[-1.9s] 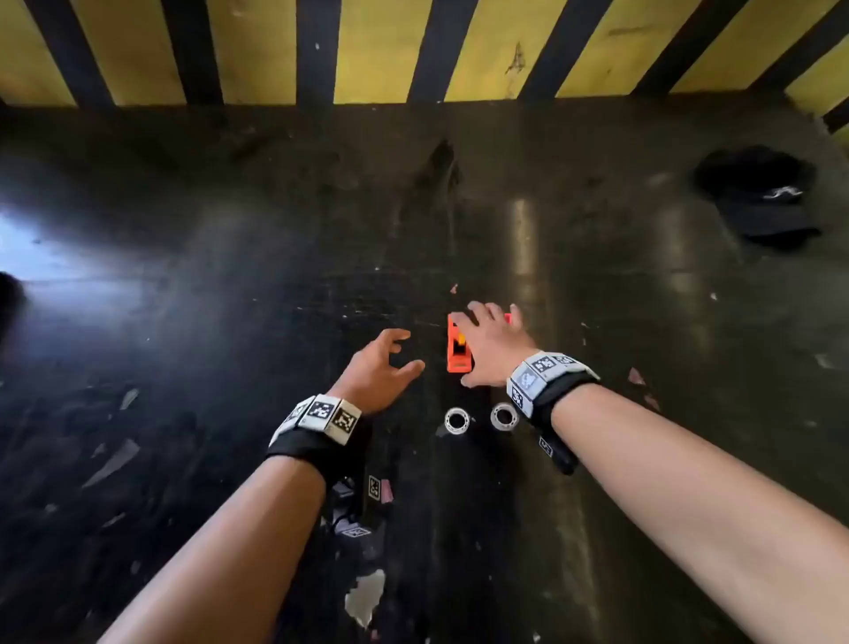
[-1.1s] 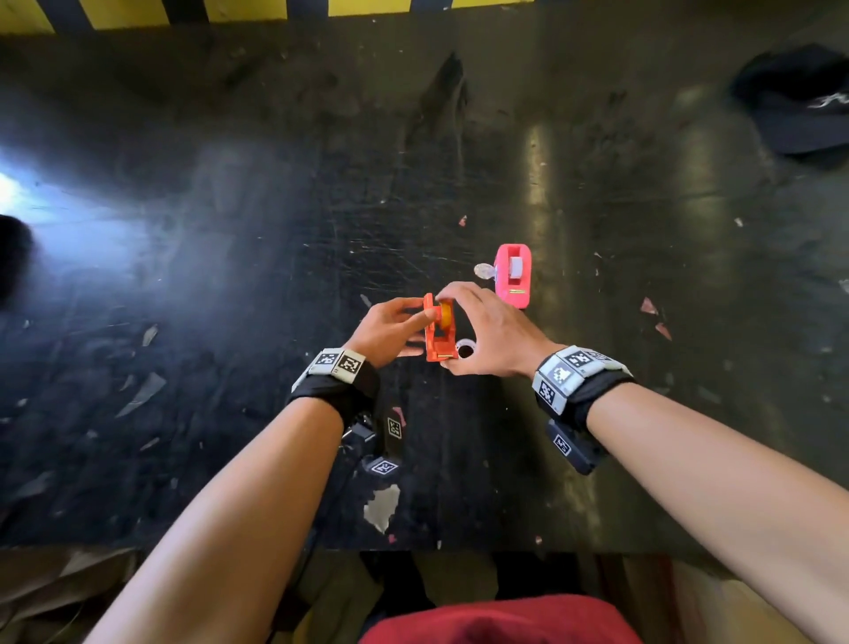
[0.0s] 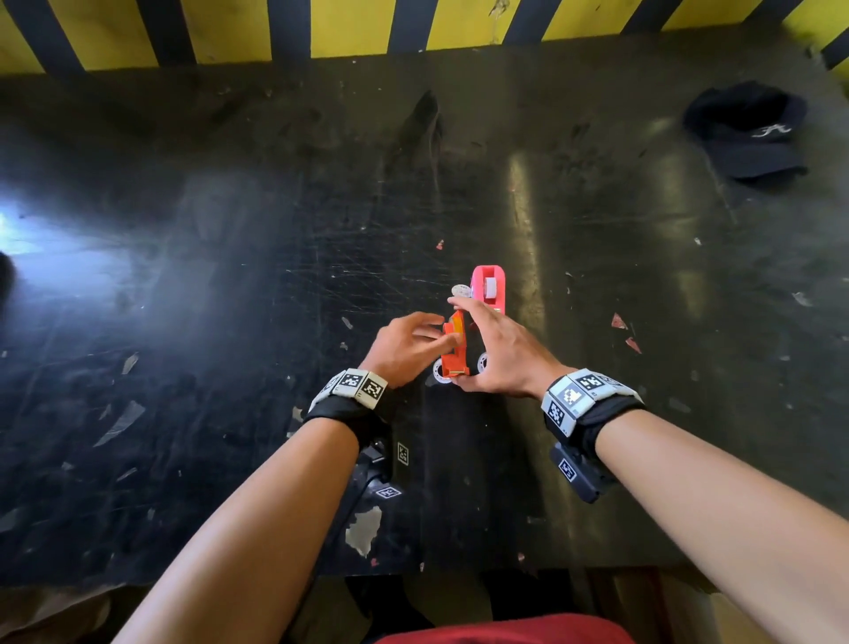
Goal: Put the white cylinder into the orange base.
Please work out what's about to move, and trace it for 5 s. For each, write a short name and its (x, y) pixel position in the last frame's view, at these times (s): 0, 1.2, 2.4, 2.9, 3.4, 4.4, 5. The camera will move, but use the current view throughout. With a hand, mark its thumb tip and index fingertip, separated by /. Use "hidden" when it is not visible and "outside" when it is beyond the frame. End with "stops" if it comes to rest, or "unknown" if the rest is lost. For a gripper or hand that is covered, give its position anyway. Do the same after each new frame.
orange tape dispenser body: (456, 348) (494, 349) (458, 354) (467, 360) (469, 356) (457, 346) (456, 354)
orange dispenser side cover: hidden (379, 369) (382, 378) (423, 351) (441, 347) (442, 343) (442, 354)
yellow tape roll: (454, 327) hidden (417, 400) stops
white tape roll: (443, 372) (449, 357) (453, 334) (463, 339) (465, 335) (454, 327) (453, 333)
left hand: (457, 335)/(443, 324) (457, 363)/(445, 349) (394, 381)/(363, 359) (429, 352)/(421, 321) (446, 340)/(440, 316) (446, 334)/(425, 303) (455, 328)/(454, 324)
right hand: (451, 376)/(452, 301) (493, 380)/(484, 311) (452, 383)/(451, 321) (466, 388)/(466, 327) (464, 387)/(465, 320) (450, 385)/(456, 313) (447, 388)/(454, 316)

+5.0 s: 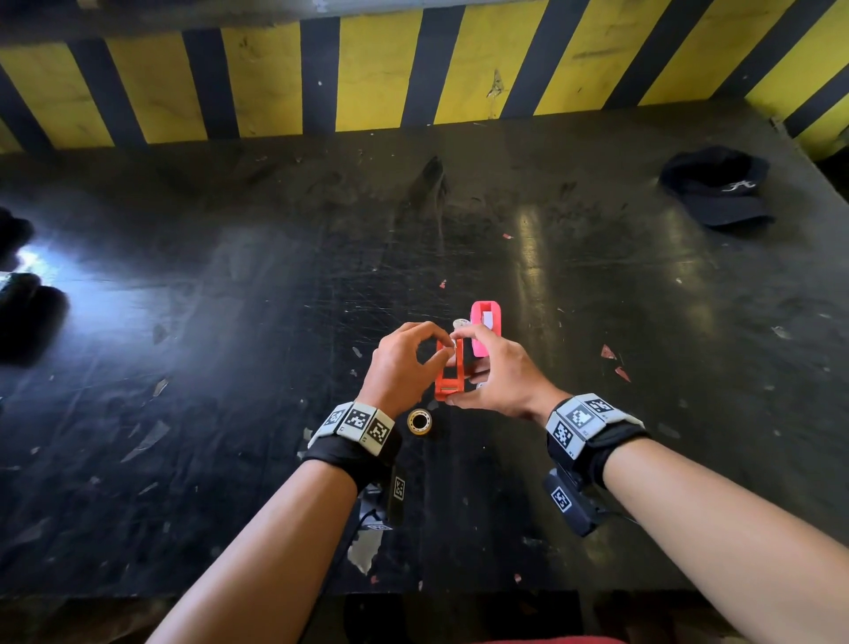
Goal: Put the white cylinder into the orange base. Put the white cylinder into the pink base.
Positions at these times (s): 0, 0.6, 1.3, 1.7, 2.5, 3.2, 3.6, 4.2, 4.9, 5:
orange tape dispenser body: (452, 372) (460, 371) (464, 375) (459, 377) (446, 332) stops
orange dispenser side cover: (439, 370) (446, 367) (451, 371) (444, 376) (435, 330) stops
pink tape dispenser: (487, 328) (487, 328) (487, 328) (487, 328) (487, 328) (487, 333) (481, 360) (490, 347) (484, 331) (485, 331)
white tape roll: (450, 352) (457, 354) (461, 360) (455, 365) (442, 321) stops
white tape roll: (488, 319) (488, 319) (488, 319) (488, 319) (488, 319) (488, 323) (482, 348) (467, 341) (447, 341) (449, 341)
left hand: (451, 347)/(450, 344) (453, 388)/(455, 384) (457, 398)/(451, 380) (459, 410)/(447, 334) (446, 362)/(435, 306) (451, 354)/(441, 306) (480, 368)/(483, 335) (466, 357)/(468, 331) (443, 355)/(447, 331) (445, 352)/(450, 329)
right hand: (444, 402)/(451, 339) (451, 399)/(457, 342) (465, 409)/(464, 341) (463, 416)/(456, 338) (504, 359)/(501, 297) (492, 365)/(491, 304) (489, 397)/(483, 321) (495, 383)/(494, 311) (471, 338)/(473, 309) (465, 335)/(464, 329)

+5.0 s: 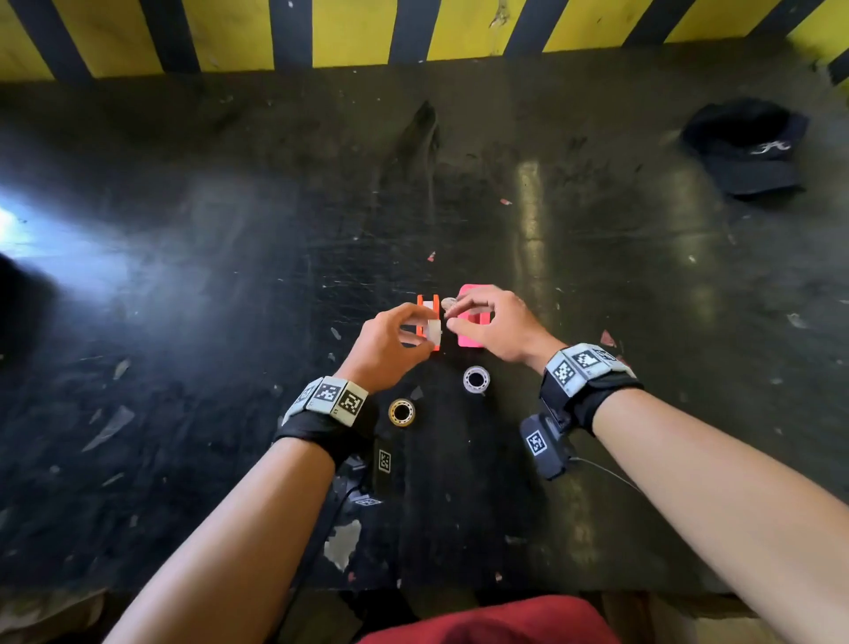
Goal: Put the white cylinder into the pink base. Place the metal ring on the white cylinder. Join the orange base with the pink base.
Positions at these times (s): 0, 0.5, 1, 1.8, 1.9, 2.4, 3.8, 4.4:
pink tape dispenser: (474, 315) (474, 315) (474, 315) (474, 315) (474, 315) (474, 315) (474, 315) (491, 343)
white tape roll: (476, 380) (476, 380) (476, 380) (477, 379) (476, 380) (471, 353) (450, 337) (465, 336)
white tape roll: (432, 332) (448, 333) (453, 383) (454, 422) stops
small clear plastic spool: hidden (459, 335) (480, 346) (510, 359) (515, 363) (486, 352) hidden hidden
left hand: (428, 344)/(434, 317) (444, 351)/(450, 318) (453, 395)/(454, 376) (474, 395)/(468, 371) (472, 397)/(465, 373) (471, 376)/(464, 341) (453, 354)/(444, 322) (464, 350)/(465, 318)
right hand: (451, 324)/(451, 317) (456, 338)/(458, 333) (486, 347)/(489, 351) (517, 362)/(523, 364) (521, 365)/(526, 366) (489, 356)/(493, 353) (474, 359)/(479, 284) (488, 379)/(496, 312)

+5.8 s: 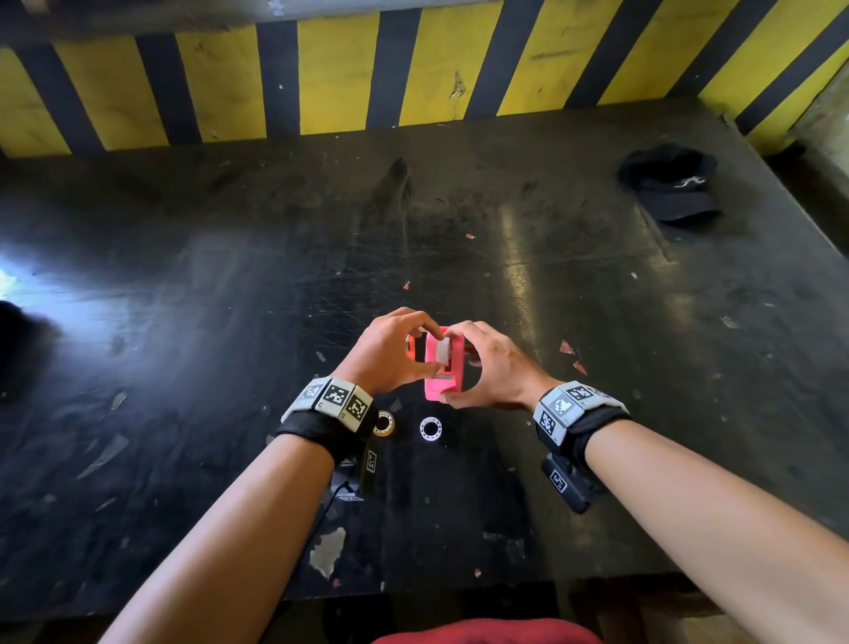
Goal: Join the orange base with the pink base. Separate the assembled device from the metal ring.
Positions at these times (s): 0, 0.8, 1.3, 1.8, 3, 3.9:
pink tape dispenser: (444, 364) (452, 372) (448, 372) (451, 362) (442, 333) (442, 333)
yellow tape roll: (383, 424) (383, 424) (383, 424) (383, 424) (383, 424) (339, 366)
white tape roll: (443, 351) (452, 359) (446, 360) (453, 352) (445, 328) (445, 328)
white tape roll: (430, 429) (430, 429) (430, 429) (430, 429) (430, 429) (376, 358)
left hand: (443, 373)/(439, 342) (443, 368)/(442, 365) (436, 396)/(444, 395) (392, 369)/(424, 378) (388, 425)/(393, 391) (342, 375)/(343, 355)
right hand: (445, 397)/(444, 336) (451, 406)/(448, 345) (444, 401)/(444, 348) (449, 397)/(450, 324) (434, 374)/(436, 350) (379, 365)/(376, 350)

